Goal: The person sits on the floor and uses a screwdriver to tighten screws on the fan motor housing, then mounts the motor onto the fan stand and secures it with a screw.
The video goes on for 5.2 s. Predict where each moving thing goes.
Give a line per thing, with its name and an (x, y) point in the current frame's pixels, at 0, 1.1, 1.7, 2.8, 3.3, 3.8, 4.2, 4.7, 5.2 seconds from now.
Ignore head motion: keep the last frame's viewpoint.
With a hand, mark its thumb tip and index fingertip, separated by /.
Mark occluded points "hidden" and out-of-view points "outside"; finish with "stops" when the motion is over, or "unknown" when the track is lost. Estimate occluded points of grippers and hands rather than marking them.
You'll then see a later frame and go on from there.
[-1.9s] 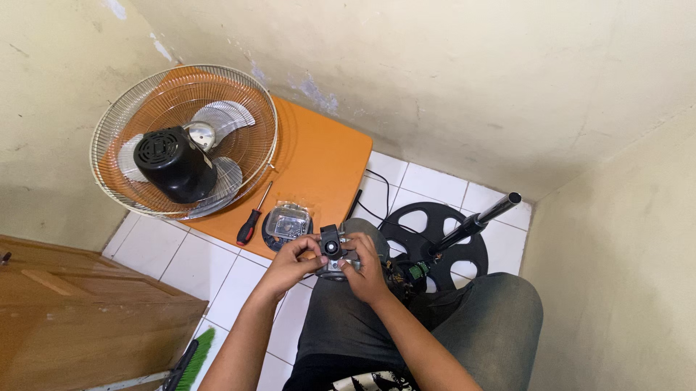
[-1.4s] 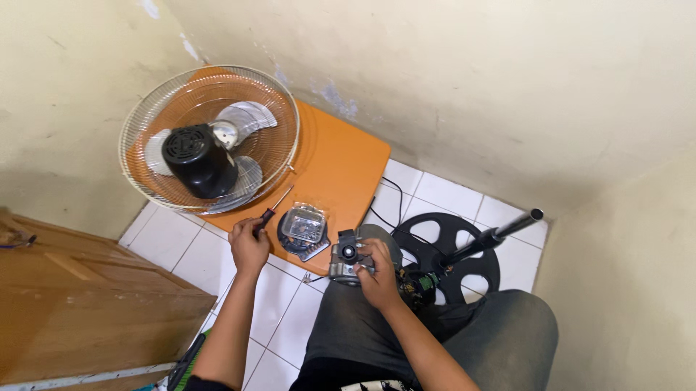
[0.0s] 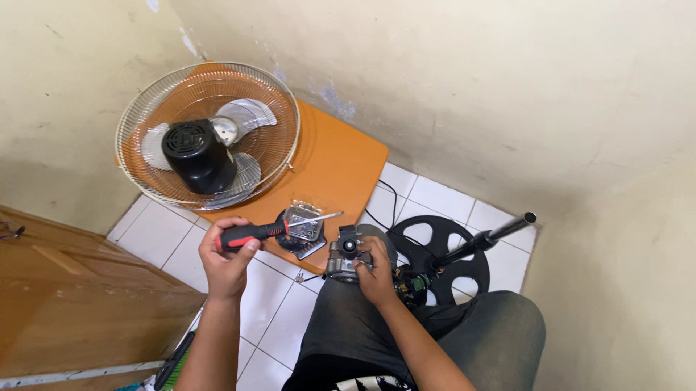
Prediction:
red and black screwdriver: (268, 230) (321, 248) (327, 246) (348, 249) (340, 251) (343, 246) (345, 246) stops
left hand: (257, 240)/(245, 223) (329, 253)/(319, 232) (335, 254)/(325, 231) (350, 263)/(342, 230) (353, 252)/(343, 228) (346, 251)/(346, 225) (343, 252)/(348, 229) (348, 252)/(348, 228) (357, 255)/(350, 228)

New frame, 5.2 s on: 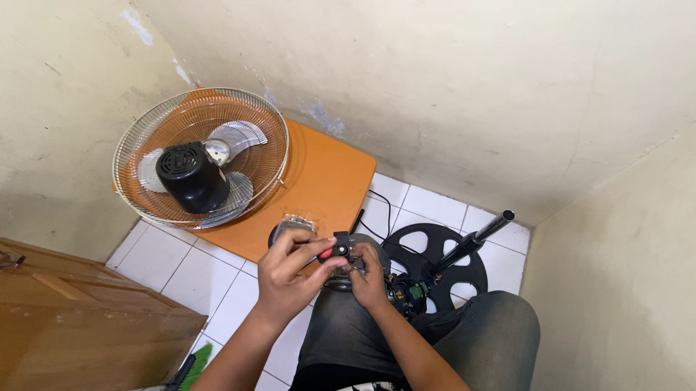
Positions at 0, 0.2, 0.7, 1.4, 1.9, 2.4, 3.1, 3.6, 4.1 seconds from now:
red and black screwdriver: (328, 254) (328, 247) (328, 253) (330, 248) (327, 252) (329, 242) (328, 240) stops
left hand: (341, 260)/(333, 234) (326, 253)/(328, 227) (341, 256)/(336, 233) (337, 259)/(332, 231) (341, 256)/(333, 226) (330, 252)/(330, 224) (338, 247)/(331, 224) (327, 244)/(330, 219) (330, 238)/(337, 218)

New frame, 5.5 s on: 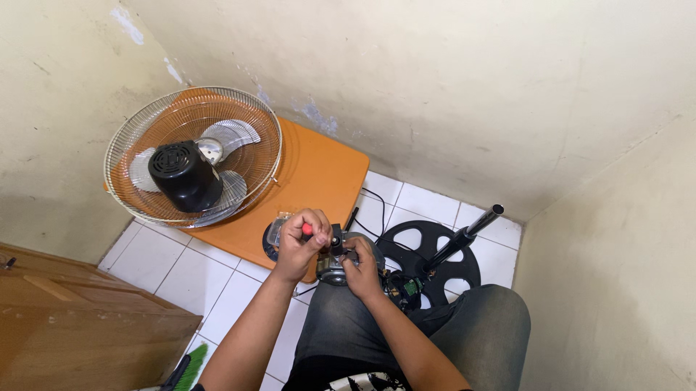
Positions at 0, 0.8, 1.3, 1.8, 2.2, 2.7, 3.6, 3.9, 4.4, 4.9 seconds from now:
red and black screwdriver: (314, 236) (334, 231) (325, 237) (319, 233) (320, 228) (315, 228) (315, 233) stops
left hand: (326, 235)/(318, 237) (340, 223)/(336, 222) (322, 220)/(321, 231) (314, 209)/(317, 215) (320, 217)/(325, 204) (319, 221)/(323, 213) (316, 224)/(319, 219) stops
right hand: (343, 257)/(346, 249) (344, 258)/(346, 247) (342, 257)/(344, 248) (343, 258)/(343, 248) (341, 262)/(342, 246) (332, 273)/(344, 242) (324, 275)/(344, 241) stops

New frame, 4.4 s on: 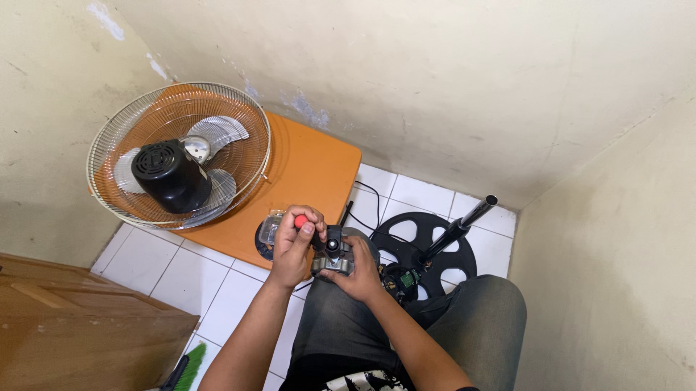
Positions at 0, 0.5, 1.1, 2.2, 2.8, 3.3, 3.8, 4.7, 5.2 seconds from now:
red and black screwdriver: (311, 234) (310, 233) (290, 227) (300, 233) (304, 231) (304, 231) (301, 235) (310, 232) (301, 237)
left hand: (311, 223)/(315, 222) (312, 221)/(312, 222) (299, 208)/(292, 227) (304, 245)/(296, 232) (300, 246)/(302, 231) (301, 248)/(288, 231) (294, 246)/(284, 230) (300, 242)/(289, 229) (293, 249)/(280, 231)
right hand: (322, 274)/(342, 240) (321, 273)/(342, 238) (327, 271)/(346, 237) (320, 272)/(334, 237) (319, 272)/(332, 235) stops

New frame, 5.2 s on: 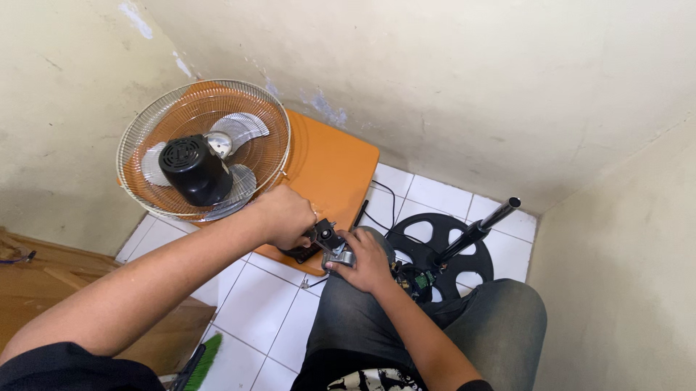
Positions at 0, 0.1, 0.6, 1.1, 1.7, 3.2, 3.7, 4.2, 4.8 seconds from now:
red and black screwdriver: (312, 235) (313, 237) (311, 237) (323, 224) (298, 216) (308, 220) (309, 223) (314, 224) (294, 234)
left hand: (304, 246)/(292, 228) (302, 248)/(294, 232) (303, 247)/(295, 235) (333, 238)/(326, 214) (307, 208)/(301, 208) (322, 214)/(315, 213) (322, 216)/(316, 215) (328, 225)/(322, 221) (303, 222)/(299, 224)

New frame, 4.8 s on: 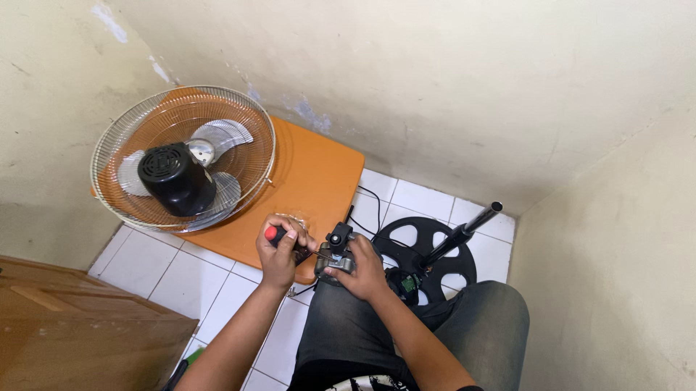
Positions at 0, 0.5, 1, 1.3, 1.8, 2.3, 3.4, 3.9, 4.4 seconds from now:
red and black screwdriver: (286, 241) (276, 259) (245, 243) (246, 238) (258, 233) (258, 234) (255, 241) stops
metal fan motor with black gearbox: (336, 256) (334, 255) (335, 255) (333, 256) (335, 255) (334, 255) (347, 263) (379, 265) (412, 268)
left hand: (294, 229)/(290, 230) (250, 253)/(258, 254) (239, 257)/(237, 249) (248, 247)/(239, 239) (258, 244)/(249, 234) (257, 250)/(246, 236) (319, 276)/(332, 248) (381, 316)/(349, 245) (429, 303)/(380, 231)
right hand: (326, 273)/(342, 241) (324, 269)/(341, 238) (324, 270)/(346, 238) (324, 270)/(342, 238) (323, 269)/(344, 239) (324, 270)/(343, 239) (335, 275)/(356, 246) (379, 264)/(391, 238) (430, 247)/(430, 230)

